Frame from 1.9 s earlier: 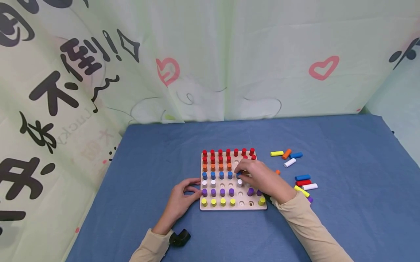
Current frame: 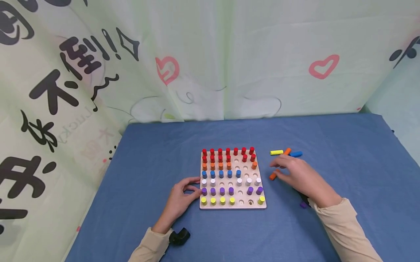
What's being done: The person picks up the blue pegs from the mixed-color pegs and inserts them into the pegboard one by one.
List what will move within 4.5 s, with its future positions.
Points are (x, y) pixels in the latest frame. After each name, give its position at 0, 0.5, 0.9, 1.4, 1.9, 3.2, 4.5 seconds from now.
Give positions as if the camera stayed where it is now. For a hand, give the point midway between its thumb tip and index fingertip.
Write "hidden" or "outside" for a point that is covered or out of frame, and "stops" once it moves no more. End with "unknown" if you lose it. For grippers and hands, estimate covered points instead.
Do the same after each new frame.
blue cylindrical peg: hidden hidden hidden hidden (301, 175) (292, 170) (275, 167)
right hand: (276, 170) (286, 172) (293, 173) (299, 175) (301, 176) (291, 171) (277, 169)

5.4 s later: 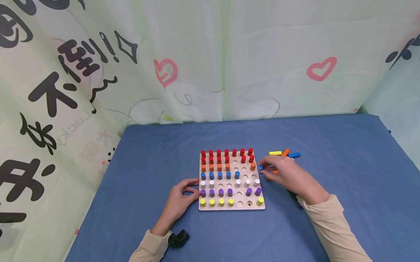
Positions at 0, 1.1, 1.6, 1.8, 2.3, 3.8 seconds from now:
blue cylindrical peg: (262, 168) (249, 172) (246, 174) stops
right hand: (265, 170) (254, 173) stops

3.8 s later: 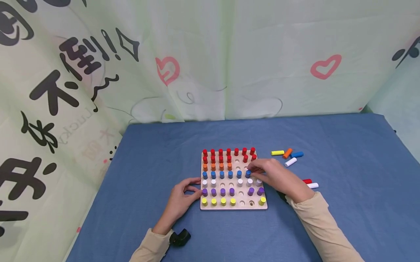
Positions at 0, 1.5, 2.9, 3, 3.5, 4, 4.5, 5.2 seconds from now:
right hand: (254, 174) (284, 161) (295, 156) (295, 155) (297, 154) (297, 156) (298, 156) (291, 154)

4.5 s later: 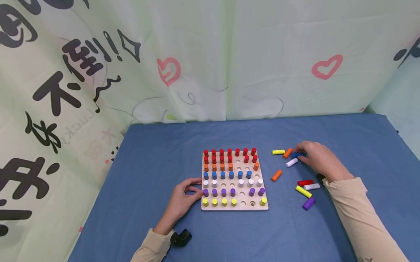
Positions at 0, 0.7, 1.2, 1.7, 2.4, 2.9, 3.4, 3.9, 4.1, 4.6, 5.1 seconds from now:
blue cylindrical peg: (297, 154) (290, 154) (285, 155) (281, 156) (275, 159) (270, 163) (265, 169) (262, 172) (262, 172) (260, 172) (258, 173)
right hand: (299, 156) (292, 155) (287, 157) (284, 158) (278, 161) (274, 165) (269, 171) (265, 173) (265, 174) stops

